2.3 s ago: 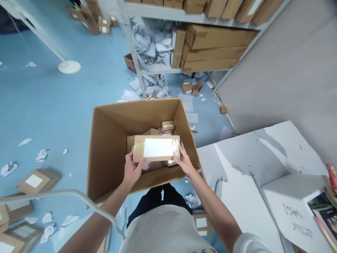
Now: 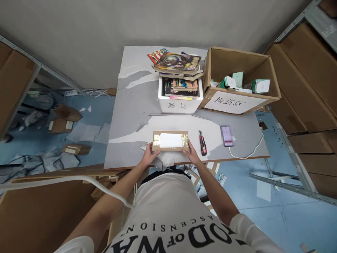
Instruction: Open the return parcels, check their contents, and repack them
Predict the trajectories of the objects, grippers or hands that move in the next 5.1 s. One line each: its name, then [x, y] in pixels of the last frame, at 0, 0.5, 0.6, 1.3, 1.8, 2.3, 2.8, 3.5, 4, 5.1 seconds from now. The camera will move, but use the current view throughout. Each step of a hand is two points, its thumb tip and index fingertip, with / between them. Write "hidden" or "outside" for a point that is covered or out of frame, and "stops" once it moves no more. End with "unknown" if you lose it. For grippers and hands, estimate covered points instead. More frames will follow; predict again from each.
left hand: [160, 151]/[155, 143] [156, 149]/[157, 145] [154, 146]/[155, 144] [155, 146]/[156, 149] [155, 159]/[157, 154] [155, 141]/[153, 146] [153, 141]/[154, 142] [156, 151]/[158, 149] [159, 147]/[159, 146] [155, 152]/[157, 149]
right hand: [184, 151]/[189, 139] [182, 150]/[184, 142] [183, 148]/[186, 144] [185, 148]/[186, 151] [183, 159]/[185, 153] [188, 143]/[190, 147] [192, 144]/[190, 143] [184, 153]/[185, 146] [187, 145]/[187, 148] [185, 155]/[186, 150]

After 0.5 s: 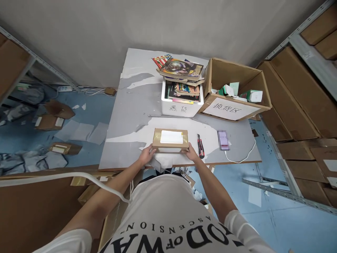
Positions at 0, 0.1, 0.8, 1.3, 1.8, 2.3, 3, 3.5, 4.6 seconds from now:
small taped cardboard parcel with white labels: [171, 139] [169, 142] [170, 147] [169, 147] [171, 145] stops
left hand: [156, 149]/[156, 145] [153, 146]/[154, 144] [155, 147]/[155, 150] [154, 159]/[155, 155] [155, 141]/[153, 147] [153, 142]/[153, 143] [156, 152]/[157, 150] [159, 148]/[158, 147] [155, 152]/[156, 149]
right hand: [181, 151]/[183, 144] [183, 150]/[185, 146] [184, 150]/[184, 152] [182, 160]/[184, 155] [187, 144]/[189, 149] [191, 146]/[189, 145] [183, 154]/[184, 148] [186, 146]/[186, 150] [184, 156]/[185, 152]

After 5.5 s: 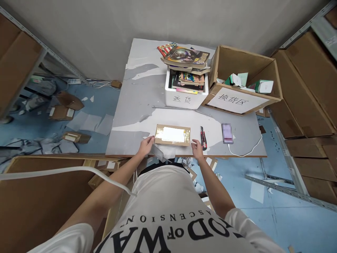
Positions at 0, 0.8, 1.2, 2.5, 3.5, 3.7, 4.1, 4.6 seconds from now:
red and black utility knife: [203, 138] [203, 138] [203, 138] [202, 136] [169, 132] [168, 133] [172, 135] [200, 139]
left hand: [155, 138]/[155, 137] [159, 132]/[158, 134] [156, 135]/[157, 135] [160, 135]/[159, 130] [169, 143]/[175, 141] stops
right hand: [193, 143]/[192, 140] [188, 138]/[189, 141] [191, 144]/[189, 141] [201, 141]/[205, 138] [174, 136]/[165, 132] [173, 136]/[164, 131] [177, 137]/[167, 133] [212, 143]/[196, 137]

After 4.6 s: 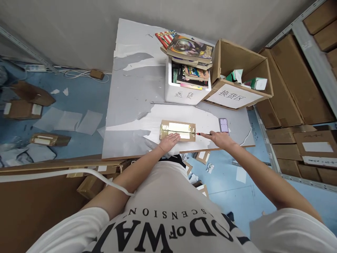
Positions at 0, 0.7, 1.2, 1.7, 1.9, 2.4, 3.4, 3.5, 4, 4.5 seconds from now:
red and black utility knife: [206, 135] [202, 139] [204, 142] [204, 150] [213, 147] [198, 139] [199, 115] [202, 127] [196, 145] [204, 120]
left hand: [174, 142]/[180, 138] [178, 142]/[177, 121] [178, 141]/[177, 122] [177, 142]/[177, 122] [178, 142]/[177, 122] [165, 122]/[164, 120] [170, 137]/[165, 134] [170, 127]/[165, 123] [175, 114]/[173, 112] [163, 128]/[160, 129]
right hand: [218, 138]/[202, 134] [202, 143]/[203, 136] [207, 147]/[203, 137] [207, 157]/[204, 148] [211, 152]/[212, 145] [198, 139]/[197, 140] [197, 118]/[197, 118] [201, 129]/[199, 129] [196, 146]/[194, 145] [201, 121]/[201, 121]

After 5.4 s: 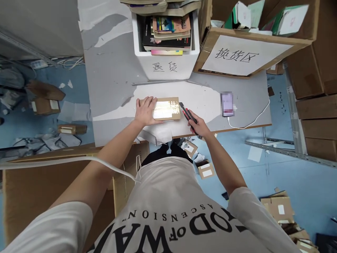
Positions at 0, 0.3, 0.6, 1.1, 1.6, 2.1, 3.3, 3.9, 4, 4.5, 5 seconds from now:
small taped cardboard parcel with white labels: [160, 110] [159, 110] [159, 110] [157, 108] [155, 112] [154, 109] [154, 113] [156, 114] [156, 115] [157, 111] [160, 113]
red and black utility knife: [189, 117] [187, 114] [187, 124] [196, 117] [175, 131] stops
left hand: [163, 122]/[157, 98] [163, 122]/[156, 99] [164, 122]/[156, 99] [161, 122]/[160, 110] [157, 126]/[160, 118] [157, 131]/[158, 120] [153, 121]/[151, 121] [149, 127]/[135, 108] [148, 128]/[135, 108] [161, 116]/[163, 103] [160, 108]/[163, 107]
right hand: [188, 121]/[189, 110] [192, 122]/[190, 110] [192, 130]/[188, 120] [199, 125]/[201, 116] [161, 111]/[157, 100] [163, 93]/[169, 91] [164, 118]/[163, 119] [172, 120]/[176, 107] [174, 118]/[177, 108] [165, 114]/[172, 106] [169, 108]/[170, 105]

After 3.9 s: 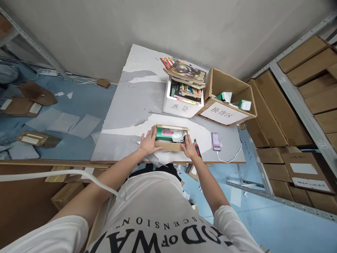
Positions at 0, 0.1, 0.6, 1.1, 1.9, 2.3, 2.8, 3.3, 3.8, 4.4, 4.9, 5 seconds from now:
small taped cardboard parcel with white labels: [171, 138] [171, 138] [171, 135] [171, 138] [172, 139] [173, 137] [173, 137] [173, 137] [172, 138] [168, 132] [163, 116] [163, 116]
crumpled white packing paper: [178, 136] [178, 136] [178, 134] [175, 135] [177, 136] [172, 134] [167, 133] [135, 138] [140, 139] stops
green and pink product box: [170, 134] [170, 134] [170, 134] [170, 134] [170, 134] [170, 134] [170, 134] [169, 136] [169, 136] [169, 128] [185, 122] [185, 124]
left hand: [162, 148]/[156, 130] [162, 148]/[156, 130] [173, 140]/[177, 131] [172, 134]/[174, 134] [172, 137]/[176, 133] [164, 134]/[167, 130] [167, 138]/[166, 130] [135, 140]/[125, 128] [166, 150]/[171, 144] [163, 142]/[168, 136] [164, 132]/[162, 122] [166, 134]/[163, 123]
right hand: [182, 145]/[186, 136] [184, 144]/[186, 136] [176, 140]/[181, 134] [179, 136]/[179, 134] [185, 138]/[183, 130] [184, 134]/[181, 134] [170, 138]/[171, 134] [182, 138]/[179, 135] [181, 138]/[177, 132] [182, 132]/[177, 124] [192, 135]/[196, 123] [191, 137]/[196, 125]

